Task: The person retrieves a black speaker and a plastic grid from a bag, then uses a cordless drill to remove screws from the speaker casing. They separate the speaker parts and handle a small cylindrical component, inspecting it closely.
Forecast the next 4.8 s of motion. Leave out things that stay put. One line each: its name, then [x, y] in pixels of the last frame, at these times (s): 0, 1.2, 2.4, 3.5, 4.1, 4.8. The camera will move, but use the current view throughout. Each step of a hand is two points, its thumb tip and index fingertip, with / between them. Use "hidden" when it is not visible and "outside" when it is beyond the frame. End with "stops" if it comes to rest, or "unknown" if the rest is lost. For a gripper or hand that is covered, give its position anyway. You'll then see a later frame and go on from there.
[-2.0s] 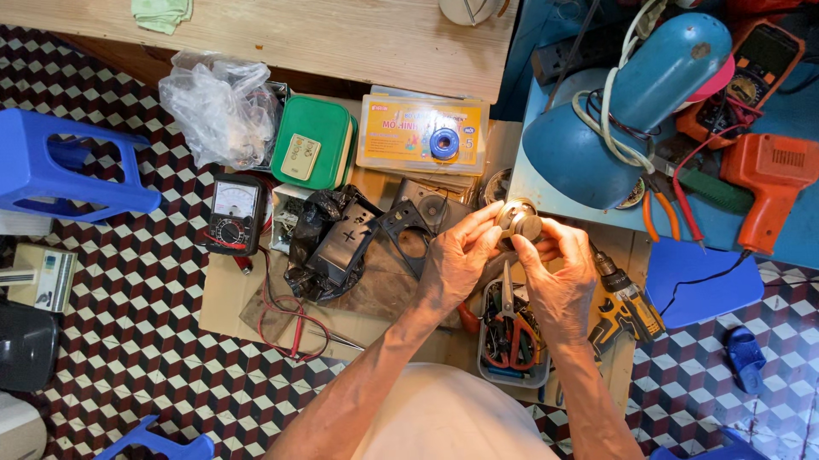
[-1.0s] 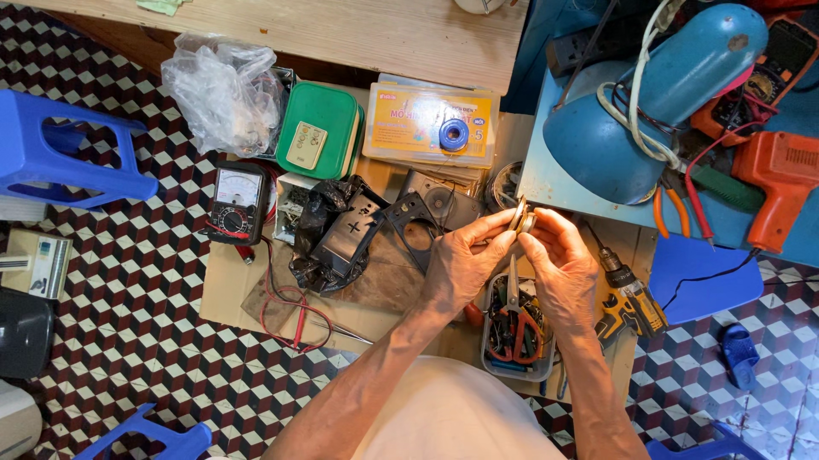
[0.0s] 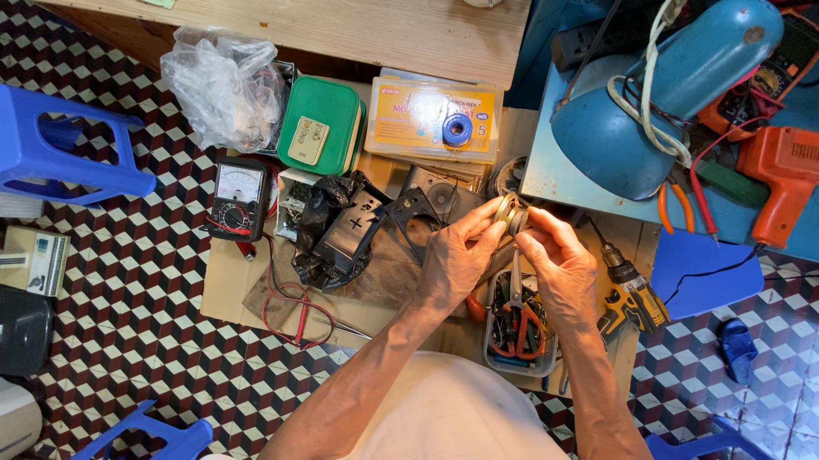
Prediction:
small round speaker driver: [513, 215] [502, 238] [508, 225] [522, 210] [522, 218] [524, 224]
left hand: [500, 226]/[501, 197] [494, 246]/[499, 208] [481, 197]/[522, 214] [495, 177]/[543, 197] [502, 188]/[538, 195] [510, 199]/[527, 194]
right hand: [522, 237]/[529, 210] [524, 248]/[521, 225] [508, 251]/[534, 214] [549, 227]/[556, 208] [533, 235]/[544, 211] [536, 235]/[539, 224]

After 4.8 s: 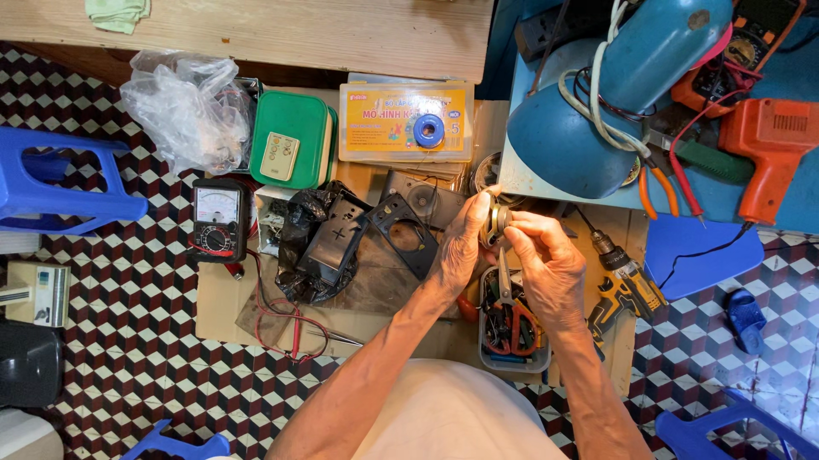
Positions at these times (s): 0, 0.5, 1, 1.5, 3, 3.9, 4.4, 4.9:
left hand: [476, 198]/[499, 189] [475, 207]/[499, 191] [482, 205]/[499, 187] [480, 208]/[500, 193] [487, 210]/[503, 189] [494, 221]/[497, 187] [492, 224]/[498, 190] [486, 230]/[492, 200]
right hand: [508, 232]/[510, 220] [516, 230]/[519, 223] stops

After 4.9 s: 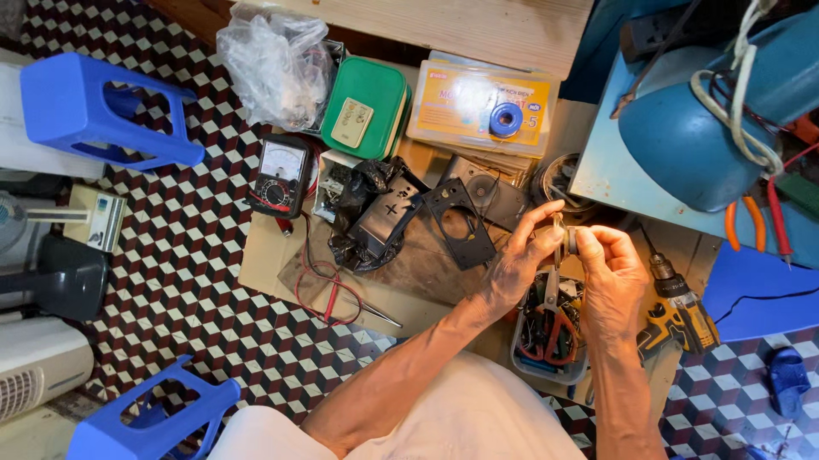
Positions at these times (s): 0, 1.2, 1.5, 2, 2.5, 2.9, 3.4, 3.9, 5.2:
left hand: [555, 231]/[563, 203] [552, 234]/[569, 212] [545, 228]/[567, 210] [549, 230]/[570, 212] [557, 229]/[566, 204] [558, 229]/[568, 205] [553, 218]/[567, 201] [559, 212]/[580, 208] [573, 210]/[582, 217]
right hand: [587, 234]/[587, 229] [595, 239]/[590, 241] [589, 239]/[586, 239] [583, 243]/[583, 236] [584, 239]/[588, 226] [601, 232]/[596, 234] [595, 235]/[591, 228] [592, 245]/[592, 234] [590, 255]/[594, 240]

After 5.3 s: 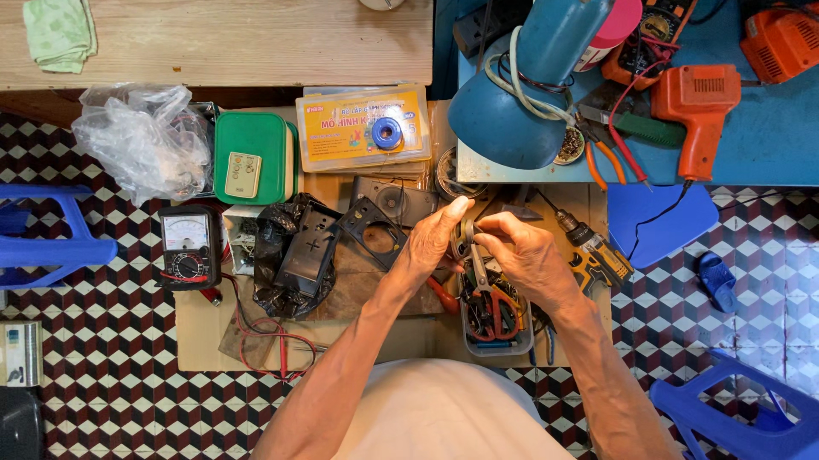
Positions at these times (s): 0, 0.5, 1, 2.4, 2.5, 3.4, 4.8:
small round speaker driver: [462, 236] [437, 264] [354, 267] [365, 297] [366, 293] [386, 289] [386, 289]
black speaker front panel with round hole: [375, 236] [375, 236] [375, 236] [375, 236] [375, 236] [374, 229] [289, 251]
left hand: [454, 202]/[472, 204] [425, 233]/[437, 240] [327, 246]/[355, 237] [345, 271]/[376, 280] [347, 270]/[374, 276] [374, 236]/[369, 240] [285, 250]/[262, 236]
right hand: [480, 238]/[483, 223] [459, 281]/[464, 257] [514, 309]/[521, 297] [524, 340]/[527, 340] [524, 346]/[540, 337] [508, 367]/[532, 355] [374, 334]/[384, 321]

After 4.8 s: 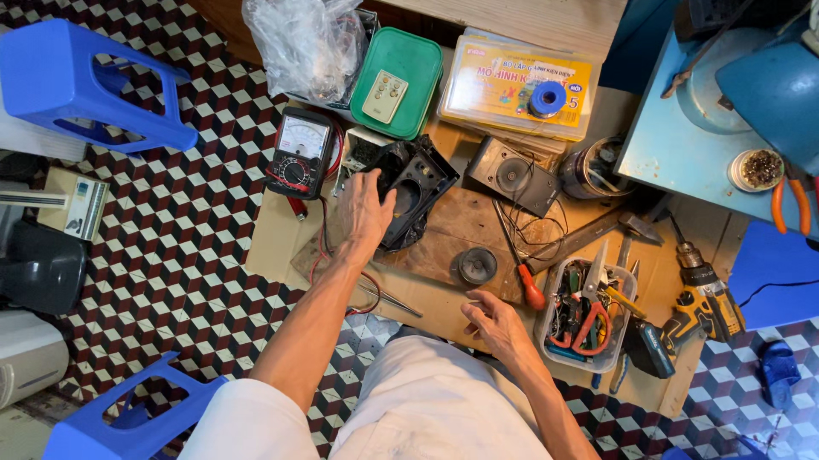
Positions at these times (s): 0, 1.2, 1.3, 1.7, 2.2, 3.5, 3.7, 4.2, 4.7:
black speaker front panel with round hole: [409, 194] [376, 216] [376, 221] [434, 233] [463, 209] [460, 231] [435, 252] [447, 258] [447, 258]
black plastic speaker casing: [416, 192] [416, 192] [416, 192] [416, 192] [428, 204] [441, 243] [441, 257] [444, 266] [430, 251]
black plastic bag: [397, 198] [397, 198] [397, 198] [397, 198] [404, 215] [410, 203] [419, 196] [407, 213] [409, 233]
left hand: [393, 192]/[376, 170] [365, 226]/[363, 220] [366, 225]/[366, 221] [410, 231]/[415, 234] [386, 170]/[383, 156] [390, 181]/[388, 154] [406, 176]/[399, 162] [407, 212]/[406, 196] [377, 215]/[370, 219]
right hand: [465, 306]/[468, 295] [455, 237]/[456, 245] [460, 230]/[463, 229] [434, 227]/[427, 231] [456, 193]/[452, 200] [467, 231]/[470, 217] [456, 248]/[456, 223] [457, 247]/[460, 230] [457, 260]/[451, 271]

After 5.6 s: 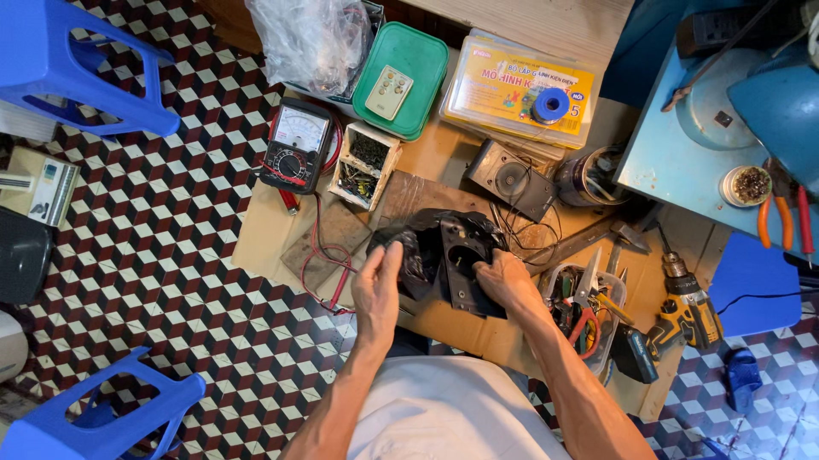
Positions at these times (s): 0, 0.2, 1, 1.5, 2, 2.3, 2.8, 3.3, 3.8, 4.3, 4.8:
small round speaker driver: [483, 254] [483, 254] [483, 254] [472, 265] [519, 261] [646, 273] [740, 290] [726, 265] [687, 231] [679, 201] [704, 220]
black speaker front panel with round hole: [468, 266] [465, 268] [410, 204] hidden hidden hidden hidden hidden hidden hidden hidden
black plastic speaker casing: [445, 262] [447, 257] [402, 204] hidden hidden hidden hidden hidden hidden hidden hidden
black plastic bag: [429, 256] [424, 248] [393, 208] stops
green-handled utility knife: hidden hidden outside outside outside outside outside [814, 219] [796, 237] [788, 343] [675, 260]
left hand: [397, 247]/[403, 257] [400, 238]/[407, 246] [351, 227]/[352, 232] [334, 219]/[317, 210] [483, 245]/[489, 238] [608, 292]/[606, 249] [685, 292]/[679, 248] [674, 259]/[659, 222] [668, 230]/[656, 199] [669, 203]/[659, 180] [695, 228]/[677, 180]
right hand: [479, 261]/[490, 265] [478, 263]/[491, 266] [434, 242]/[435, 233] [468, 291]/[501, 257] [506, 272]/[519, 255] [659, 276]/[613, 257] [738, 278]/[679, 263] outside outside/[815, 219] [789, 324]/[755, 314] [682, 231]/[668, 229]

